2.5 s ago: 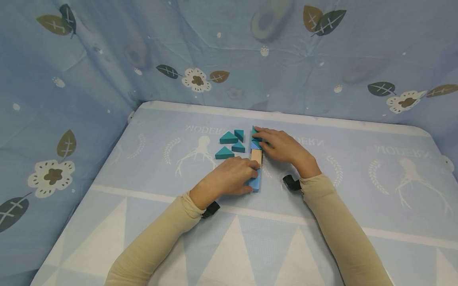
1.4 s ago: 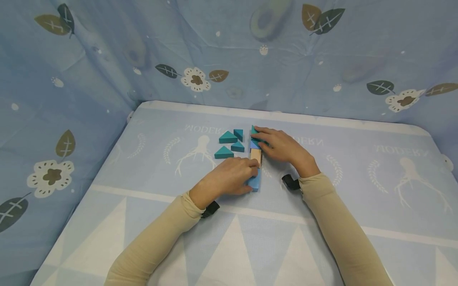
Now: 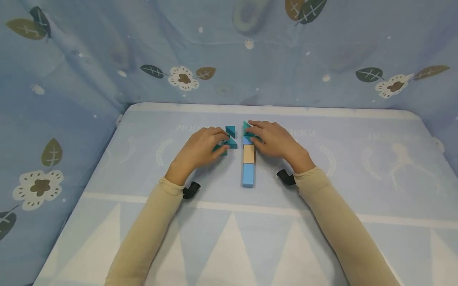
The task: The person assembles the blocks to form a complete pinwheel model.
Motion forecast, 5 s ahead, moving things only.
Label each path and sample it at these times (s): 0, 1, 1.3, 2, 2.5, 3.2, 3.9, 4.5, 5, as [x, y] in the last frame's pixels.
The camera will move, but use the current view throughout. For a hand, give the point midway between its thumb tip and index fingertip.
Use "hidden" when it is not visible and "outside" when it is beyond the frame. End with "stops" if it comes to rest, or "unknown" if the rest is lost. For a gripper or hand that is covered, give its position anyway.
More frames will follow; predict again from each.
small teal triangle block: [230, 130] [232, 130] [233, 131] [235, 131] [236, 131] [239, 130] stops
left hand: [227, 144] [228, 135] [229, 133] [230, 135] [233, 136] [236, 137] stops
right hand: [247, 135] [247, 164] [245, 167] stops

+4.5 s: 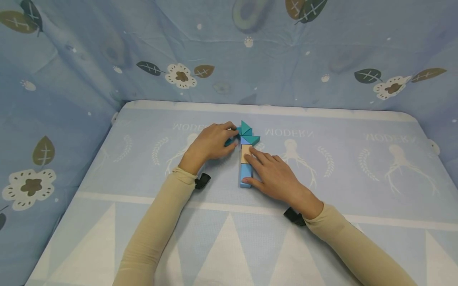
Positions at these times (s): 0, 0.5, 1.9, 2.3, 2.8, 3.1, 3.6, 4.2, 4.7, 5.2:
large teal triangle block: hidden hidden [220, 135] [222, 135] [225, 134] [226, 134] [227, 135] [231, 135] stops
left hand: [236, 138] [235, 137] [213, 134] [215, 134] [218, 134] [219, 134] [221, 134] [225, 136] [227, 135] [229, 135]

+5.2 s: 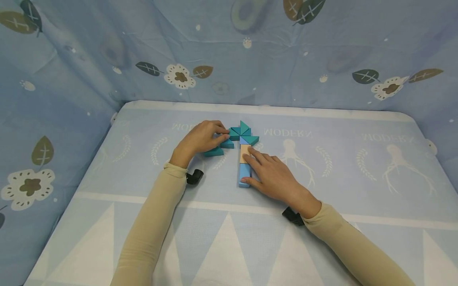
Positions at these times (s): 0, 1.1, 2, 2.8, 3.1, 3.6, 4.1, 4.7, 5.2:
large teal triangle block: [214, 153] [214, 153] [213, 154] [211, 162] stops
left hand: [228, 135] [228, 136] [212, 152] [222, 145] [224, 146] [226, 146] [228, 146] stops

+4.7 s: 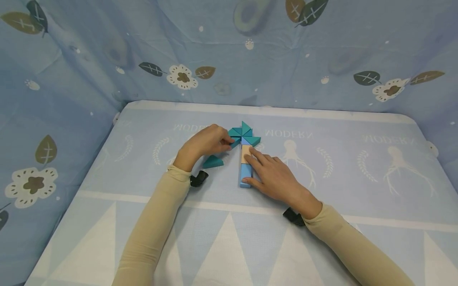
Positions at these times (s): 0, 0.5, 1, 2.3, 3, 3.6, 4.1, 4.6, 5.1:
large teal triangle block: [213, 161] [213, 161] [213, 161] [213, 161] [213, 161] [213, 161] [214, 162] [221, 160] [226, 158]
left hand: [231, 146] [232, 146] [232, 146] [232, 145] [239, 136] [228, 150] [208, 168] [215, 165] [222, 162]

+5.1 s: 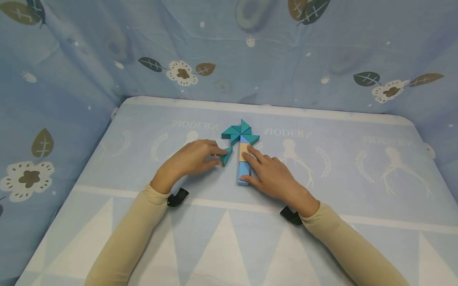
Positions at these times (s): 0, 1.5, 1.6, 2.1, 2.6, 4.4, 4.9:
large teal triangle block: [225, 156] [236, 149] [236, 149] [237, 146] stops
left hand: [221, 160] [233, 160] [234, 160] [236, 157] stops

